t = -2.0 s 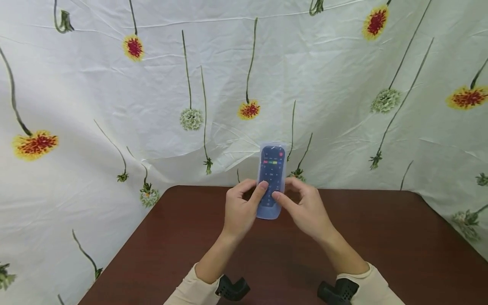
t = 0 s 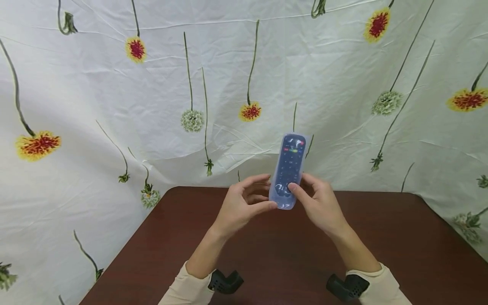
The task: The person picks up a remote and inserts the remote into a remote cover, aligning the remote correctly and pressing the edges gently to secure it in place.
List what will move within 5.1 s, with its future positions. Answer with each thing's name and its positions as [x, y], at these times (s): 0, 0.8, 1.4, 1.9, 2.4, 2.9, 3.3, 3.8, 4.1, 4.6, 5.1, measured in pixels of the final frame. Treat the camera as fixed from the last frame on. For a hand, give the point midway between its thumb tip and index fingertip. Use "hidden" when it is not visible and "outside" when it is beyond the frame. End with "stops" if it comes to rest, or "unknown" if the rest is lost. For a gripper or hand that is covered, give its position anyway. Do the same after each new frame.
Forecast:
black remote control: [290, 169] [263, 178] [261, 175] [263, 176] [262, 177] [275, 183] [278, 182] [277, 184] [277, 185] [278, 192] [279, 188]
translucent blue remote cover: [289, 172] [263, 182] [262, 180] [263, 180] [263, 181] [275, 188] [278, 187] [278, 189] [277, 188] [278, 189] [279, 185]
left hand: [264, 189] [250, 178] [249, 175] [251, 177] [251, 179] [254, 181] [259, 188] [260, 192] [259, 191] [259, 190] [262, 193]
right hand: [278, 179] [258, 202] [257, 208] [258, 206] [261, 200] [267, 192] [269, 192] [270, 193] [274, 183] [275, 186] [272, 195]

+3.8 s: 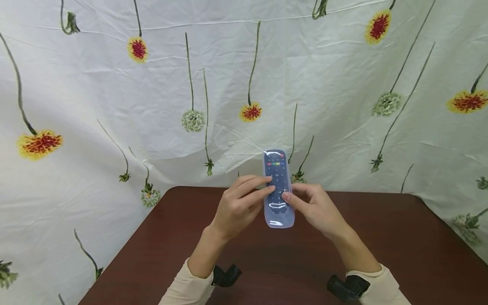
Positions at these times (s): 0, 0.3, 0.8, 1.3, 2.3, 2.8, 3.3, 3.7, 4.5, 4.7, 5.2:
black remote control: [278, 184] [277, 185] [279, 192] [280, 188] [277, 193] [275, 193] [274, 194] [275, 194] [273, 199] [273, 197] [269, 193]
translucent blue remote cover: [278, 189] [278, 188] [278, 189] [280, 185] [277, 200] [275, 199] [274, 201] [275, 200] [277, 203] [275, 202] [271, 196]
left hand: [260, 192] [260, 191] [260, 190] [263, 193] [264, 197] [256, 181] [262, 192] [256, 189] [251, 187] [248, 185] [243, 179]
right hand: [270, 193] [275, 183] [276, 186] [272, 195] [268, 189] [267, 193] [266, 193] [266, 193] [262, 197] stops

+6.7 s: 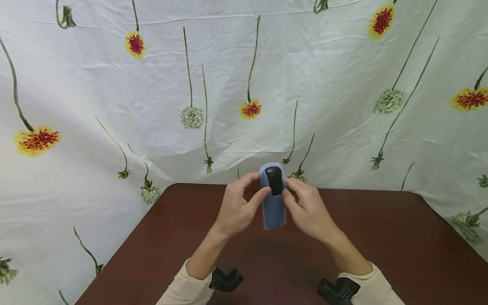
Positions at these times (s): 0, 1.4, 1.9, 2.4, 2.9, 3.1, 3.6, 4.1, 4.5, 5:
left hand: [261, 184] [268, 189] [271, 189] [265, 183] [264, 182] [263, 183] [266, 186] [269, 190] [270, 190] [264, 183]
right hand: [269, 187] [282, 181] [288, 179] [279, 181] [277, 182] [276, 185] [279, 188] [284, 184] [284, 179] [275, 182]

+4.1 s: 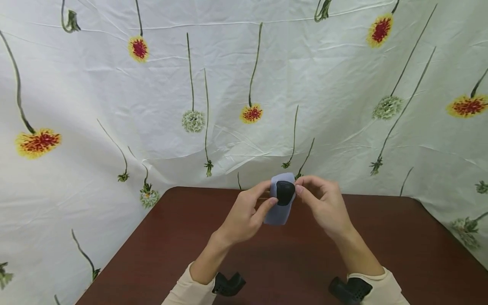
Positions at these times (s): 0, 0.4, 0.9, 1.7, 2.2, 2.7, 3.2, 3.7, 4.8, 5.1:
black remote control: [282, 197] [284, 196] [276, 190] [278, 193] [270, 197] [271, 199] stops
left hand: [271, 193] [271, 194] [266, 186] [264, 190] [253, 186] [255, 199] [257, 195] stops
right hand: [285, 187] [286, 182] [277, 186] [262, 199] [261, 206] [262, 205] [265, 200] stops

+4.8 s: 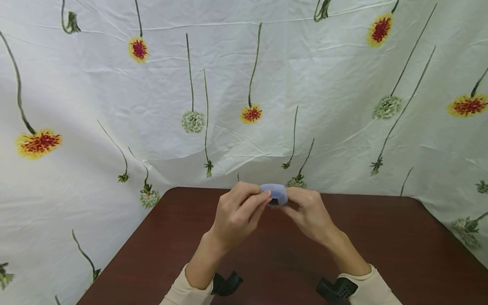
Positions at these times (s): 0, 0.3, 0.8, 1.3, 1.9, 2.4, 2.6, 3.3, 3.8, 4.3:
black remote control: [274, 197] [274, 197] [274, 196] [276, 198] [279, 197] [282, 199] [282, 196] [280, 194] [282, 187] [283, 188]
translucent blue remote cover: [274, 195] [274, 195] [274, 194] [276, 198] [279, 195] [282, 199] [282, 196] [280, 195] [282, 187] [283, 188]
right hand: [264, 201] [264, 200] [265, 200] [264, 202] [266, 201] [273, 197] [276, 193] [276, 187] [282, 176] [279, 181]

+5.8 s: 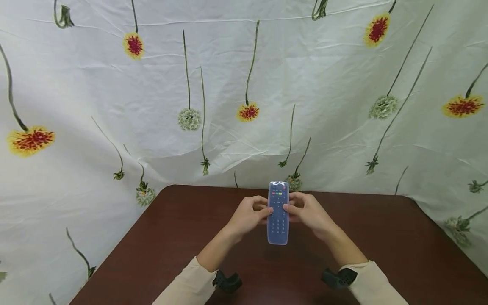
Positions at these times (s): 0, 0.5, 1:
black remote control: [278, 213] [276, 227] [275, 236]
translucent blue remote cover: [278, 213] [276, 227] [275, 236]
left hand: [264, 207] [262, 222] [261, 232]
right hand: [273, 202] [271, 216] [270, 224]

